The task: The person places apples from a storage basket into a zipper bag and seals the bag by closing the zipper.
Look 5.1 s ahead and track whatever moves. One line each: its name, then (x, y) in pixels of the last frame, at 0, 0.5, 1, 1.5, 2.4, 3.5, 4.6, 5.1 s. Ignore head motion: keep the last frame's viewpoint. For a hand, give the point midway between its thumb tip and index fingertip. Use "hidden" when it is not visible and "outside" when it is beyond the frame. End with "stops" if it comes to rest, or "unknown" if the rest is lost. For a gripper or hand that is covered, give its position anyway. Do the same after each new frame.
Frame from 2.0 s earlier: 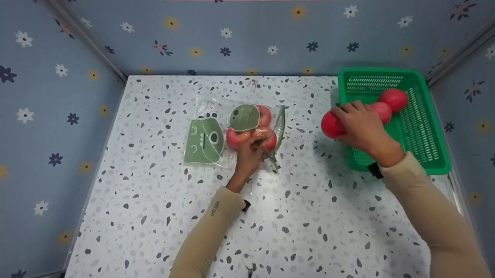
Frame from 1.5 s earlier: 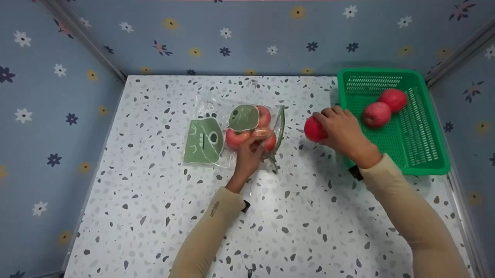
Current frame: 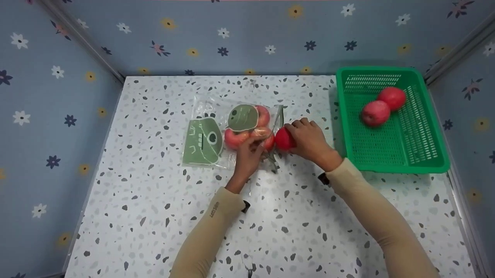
deep red apple: (286, 139) (283, 139) (279, 139) (278, 137) (275, 135) (271, 141) stops
right hand: (280, 135) (278, 136) (274, 136) (272, 133) (267, 131) (263, 136) (271, 134) (296, 127)

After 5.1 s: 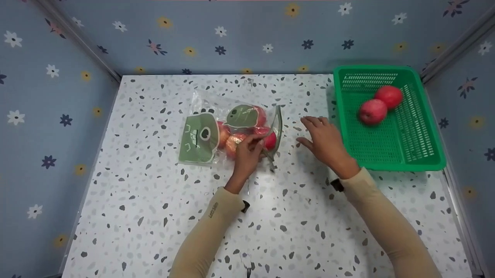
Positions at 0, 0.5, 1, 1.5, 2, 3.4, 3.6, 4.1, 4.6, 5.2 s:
pinkish red apple: (373, 112) (373, 112) (373, 112) (372, 112) (372, 112) (372, 114) (373, 115) (371, 109) (363, 108) (347, 107)
right hand: (294, 126) (324, 118) (351, 111) (363, 109) (365, 110) (364, 110) (364, 111) (364, 106) (357, 105) (342, 104)

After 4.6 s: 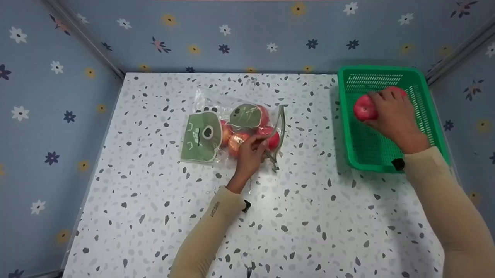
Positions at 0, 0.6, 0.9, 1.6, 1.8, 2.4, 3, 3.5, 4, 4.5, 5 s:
pinkish red apple: (367, 109) (351, 108) (342, 110) (320, 121) (314, 125) (297, 137) (289, 139) (286, 139) (282, 138) (280, 137) (277, 135)
right hand: (361, 106) (346, 105) (338, 107) (315, 120) (309, 123) (292, 135) (285, 137) (282, 136) (276, 135) (273, 133) (272, 130)

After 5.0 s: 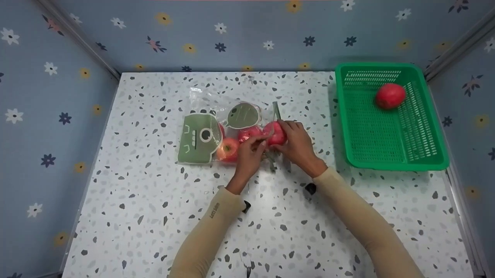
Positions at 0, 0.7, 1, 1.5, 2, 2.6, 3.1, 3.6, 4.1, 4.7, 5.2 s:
pinkish red apple: (275, 134) (271, 127) (270, 123) (269, 118) (268, 117) (263, 122) stops
right hand: (270, 129) (268, 122) (267, 118) (268, 114) (269, 113) (265, 118) (260, 117) (266, 120) (289, 119) (330, 109) (361, 99)

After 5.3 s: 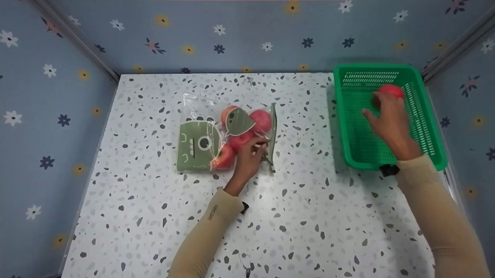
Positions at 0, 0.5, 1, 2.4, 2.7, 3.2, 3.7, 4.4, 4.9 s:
red apple with yellow patch: (390, 97) (387, 97) (387, 97) (379, 104) (378, 104) (377, 106) (380, 107) (370, 107) (355, 109)
right hand: (362, 98) (375, 92) (382, 93) (378, 96) (372, 103) (371, 103) (373, 105) (364, 107) (350, 108)

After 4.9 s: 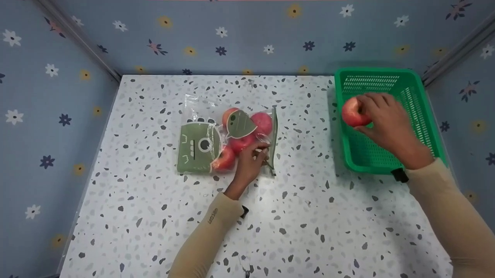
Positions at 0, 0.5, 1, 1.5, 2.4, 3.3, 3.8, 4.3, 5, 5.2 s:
red apple with yellow patch: (356, 112) (334, 122) (311, 137) (291, 147) (277, 149) (268, 150) (266, 150) (259, 150) (252, 151) (252, 152)
right hand: (351, 111) (330, 122) (306, 137) (286, 145) (271, 145) (263, 147) (264, 148) (261, 147) (258, 149) (266, 144)

